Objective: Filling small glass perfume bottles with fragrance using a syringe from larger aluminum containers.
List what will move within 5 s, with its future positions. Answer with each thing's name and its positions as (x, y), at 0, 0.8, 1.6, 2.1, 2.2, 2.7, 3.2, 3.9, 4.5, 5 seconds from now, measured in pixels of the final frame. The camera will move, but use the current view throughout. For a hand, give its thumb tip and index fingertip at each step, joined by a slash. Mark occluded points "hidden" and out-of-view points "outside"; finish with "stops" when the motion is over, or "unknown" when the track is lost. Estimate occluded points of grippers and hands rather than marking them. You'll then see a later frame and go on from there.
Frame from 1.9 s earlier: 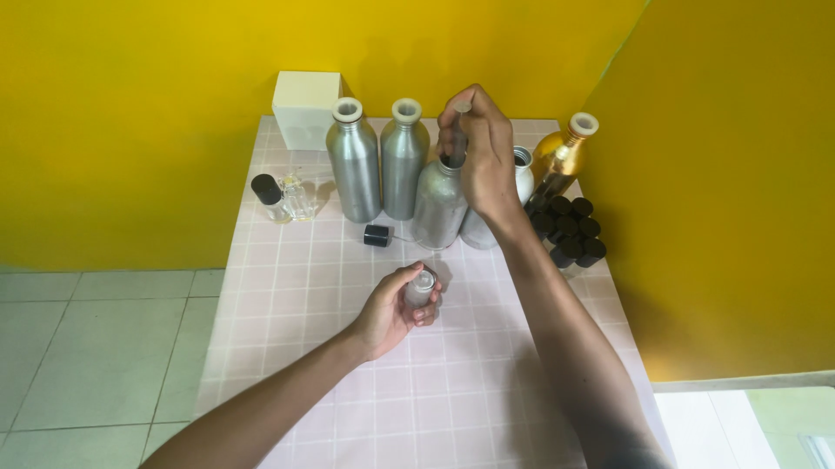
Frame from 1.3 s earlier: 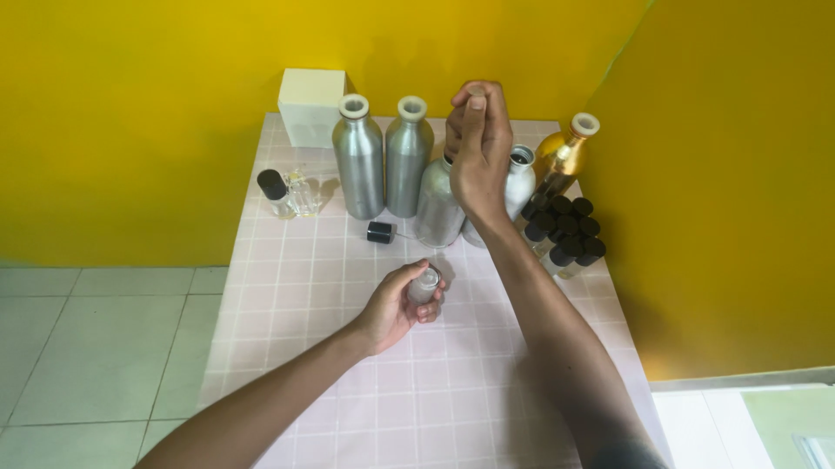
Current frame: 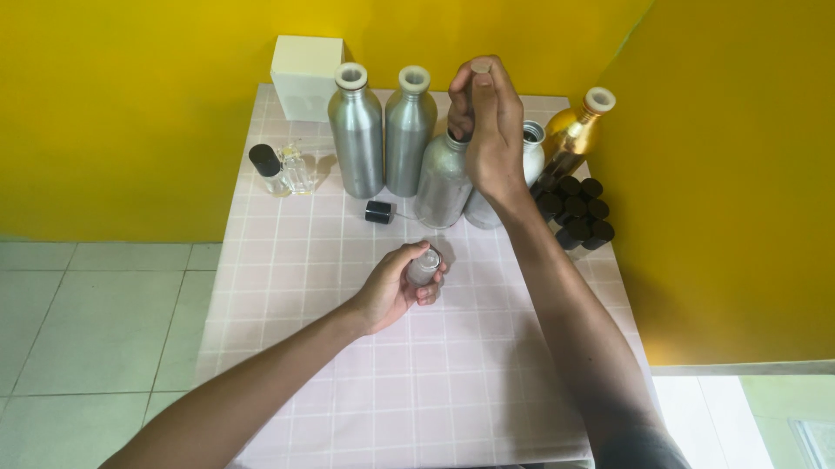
clear plastic syringe with needle: (471, 102) (489, 91) (582, 66) (524, 172) (518, 176) (500, 195) (496, 200) (499, 204) (478, 188) (465, 193)
small glass perfume bottle: (423, 268) (423, 270) (425, 269) (422, 266) (422, 267) (424, 269) (427, 268) (435, 268) (438, 266) (441, 275)
left hand: (424, 246)/(441, 267) (426, 249)/(441, 271) (431, 248)/(444, 270) (427, 238)/(441, 263) (428, 238)/(442, 263) (430, 241)/(440, 262) (428, 245)/(441, 260) (458, 289)/(451, 263) (456, 285)/(453, 258) (449, 288)/(458, 271)
right hand: (484, 75)/(455, 91) (496, 72)/(473, 61) (666, 39)/outside (602, 122)/(546, 177) (593, 127)/(538, 183) (543, 147)/(524, 196) (538, 156)/(520, 198) (539, 157)/(527, 195) (493, 178)/(474, 170) (478, 162)/(449, 165)

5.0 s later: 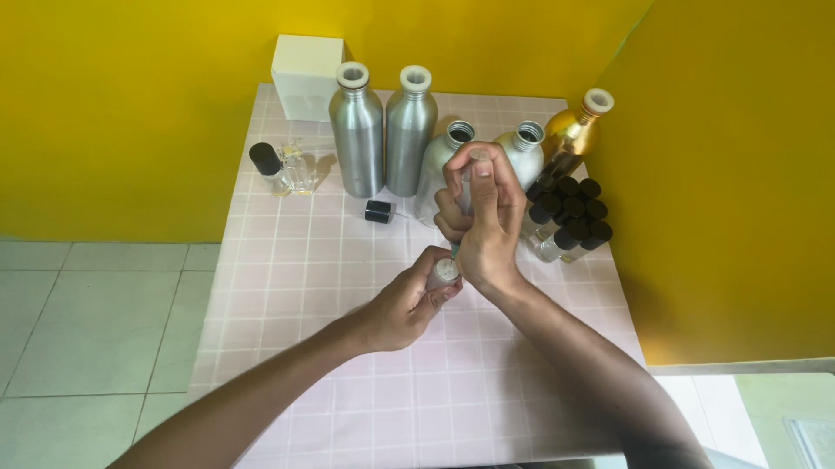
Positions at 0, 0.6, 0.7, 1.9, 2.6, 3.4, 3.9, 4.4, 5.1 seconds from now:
clear plastic syringe with needle: (470, 193) (494, 131) (501, 129) (499, 146) (535, 163) (527, 165) (529, 129) (534, 37) (485, 79)
small glass perfume bottle: (442, 276) (438, 228) (446, 228) (442, 262) (456, 258) (457, 259) (456, 264) (451, 259) (449, 253)
left hand: (451, 289)/(459, 272) (449, 248)/(462, 212) (457, 251)/(474, 209) (443, 217)/(457, 280) (481, 275)/(476, 267) (480, 272)/(481, 264) (481, 281)/(477, 272) (474, 271)/(470, 265) (471, 264)/(471, 258)
right hand: (483, 162)/(454, 165) (538, 100)/(486, 103) (541, 93)/(499, 106) (531, 107)/(508, 120) (574, 102)/(557, 158) (560, 113)/(546, 157) (558, 95)/(523, 111) outside (501, 52)/(474, 56)

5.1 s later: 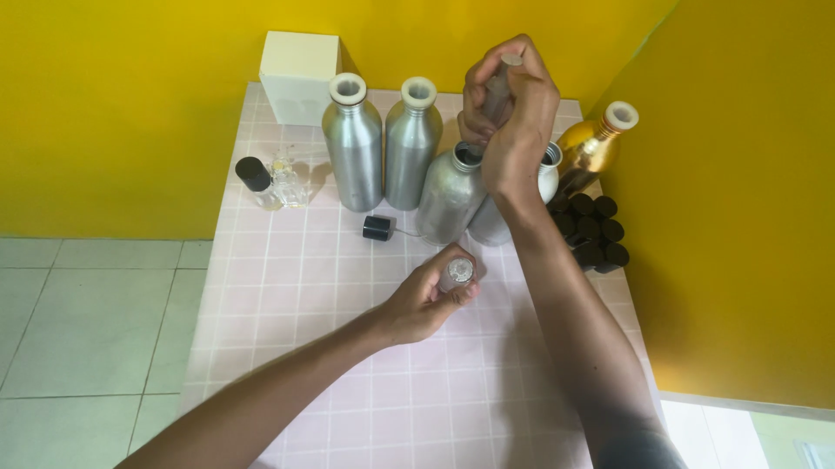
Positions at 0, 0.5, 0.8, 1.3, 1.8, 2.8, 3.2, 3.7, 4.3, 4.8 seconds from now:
clear plastic syringe with needle: (496, 99) (485, 106) (503, 99) (540, 89) (571, 157) (516, 194) (512, 190) (549, 76) (507, 98) (476, 122)
right hand: (514, 71)/(485, 75) (500, 80)/(471, 80) (523, 66)/(508, 60) (607, 47)/(567, 20) (658, 104)/(602, 163) (550, 142)/(543, 188) (556, 138)/(530, 184) (589, 23)/(545, 28) (534, 69)/(508, 67) (496, 83)/(479, 87)

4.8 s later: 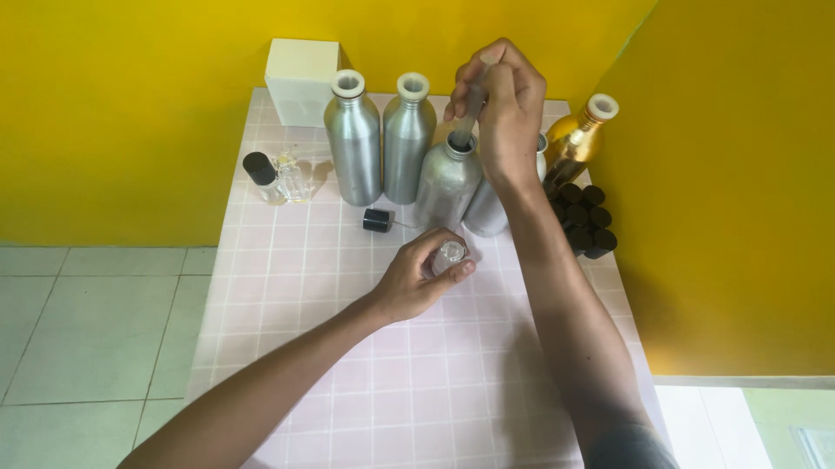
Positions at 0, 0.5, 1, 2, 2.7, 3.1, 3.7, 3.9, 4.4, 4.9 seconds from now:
clear plastic syringe with needle: (471, 108) (460, 112) (473, 100) (497, 85) (564, 157) (534, 176) (529, 176) (527, 173) (522, 181) (514, 185)
left hand: (473, 268)/(464, 261) (464, 257)/(464, 242) (470, 260)/(470, 249) (471, 266)/(470, 259) (480, 272)/(477, 260) (473, 269)/(476, 258) (472, 270)/(475, 258) stops
right hand: (490, 72)/(474, 75) (467, 81)/(446, 89) (489, 72)/(463, 70) (534, 45)/(492, 36) (627, 109)/(595, 168) (581, 120)/(554, 179) (567, 123)/(550, 177) (570, 122)/(548, 177) (557, 129)/(543, 180) (546, 135)/(535, 183)

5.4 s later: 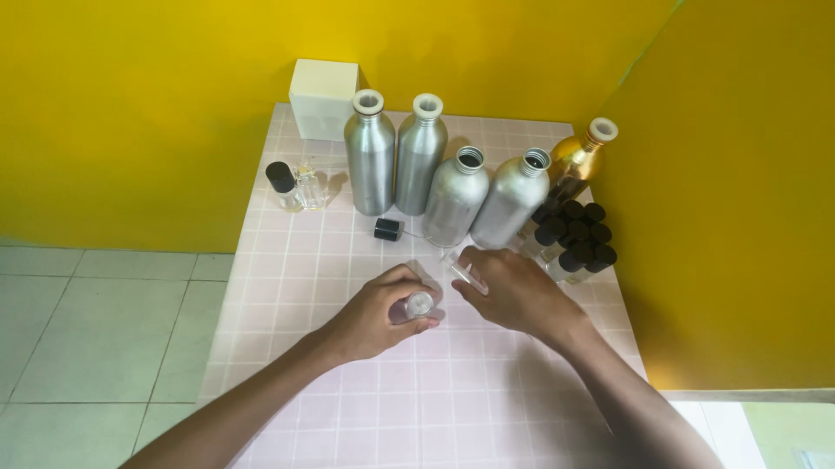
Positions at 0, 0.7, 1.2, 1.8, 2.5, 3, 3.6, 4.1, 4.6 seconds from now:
clear plastic syringe with needle: (472, 279) (473, 295) (473, 308) stops
black spray cap with tube: (389, 229) (385, 217) (466, 260) (437, 297) (427, 302) (428, 303) (426, 300) (428, 301) (432, 296)
right hand: (466, 283)/(465, 271) (394, 229)/(385, 221) (470, 269)/(481, 247) (440, 313)/(438, 292) (440, 310)/(432, 300) (437, 314)/(437, 309) (414, 321)/(433, 302) (409, 305)/(427, 287) (431, 336)/(460, 297)

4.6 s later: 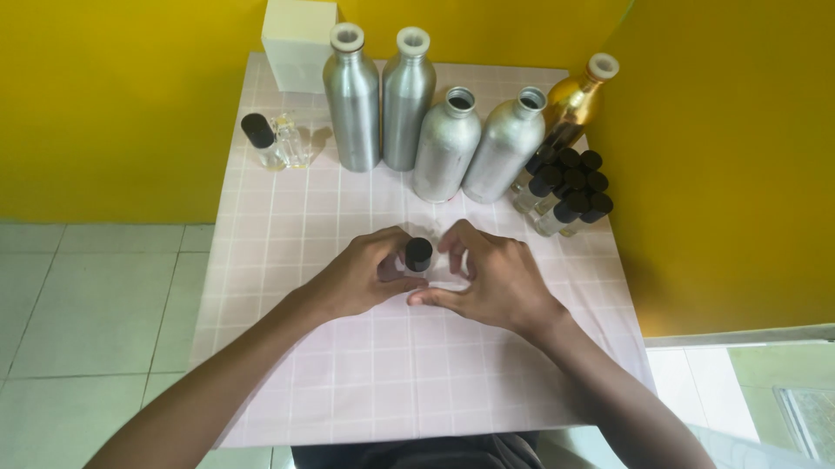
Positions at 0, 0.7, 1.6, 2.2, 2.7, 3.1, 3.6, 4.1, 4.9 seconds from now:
small glass perfume bottle: (411, 267) (525, 220) (528, 222) (531, 214) stops
black spray cap with tube: (417, 253) (539, 204) (541, 206) (547, 198) stops
small glass perfume bottle: (271, 154) (271, 154) (271, 154) (323, 185) (370, 214) (412, 239) (412, 228) (358, 180) (399, 213)
black spray cap with tube: (257, 130) (257, 130) (257, 130) (257, 130) (350, 173) (446, 216) (474, 204) (392, 208) (383, 186)
left hand: (423, 283)/(420, 259) (532, 235)/(518, 215) (540, 235)/(518, 216) (508, 231)/(496, 219) (479, 236)/(474, 218) (466, 256)/(461, 231) (414, 198)/(424, 242) (335, 155)/(379, 178) (391, 186)/(411, 219)
right hand: (418, 294)/(447, 253) (474, 309)/(508, 295) (470, 310)/(502, 301) (269, 151)/(227, 82) (234, 154)/(218, 129) (407, 242)/(419, 224) (456, 207)/(456, 197) (388, 227)/(403, 213) (439, 226)/(445, 190)

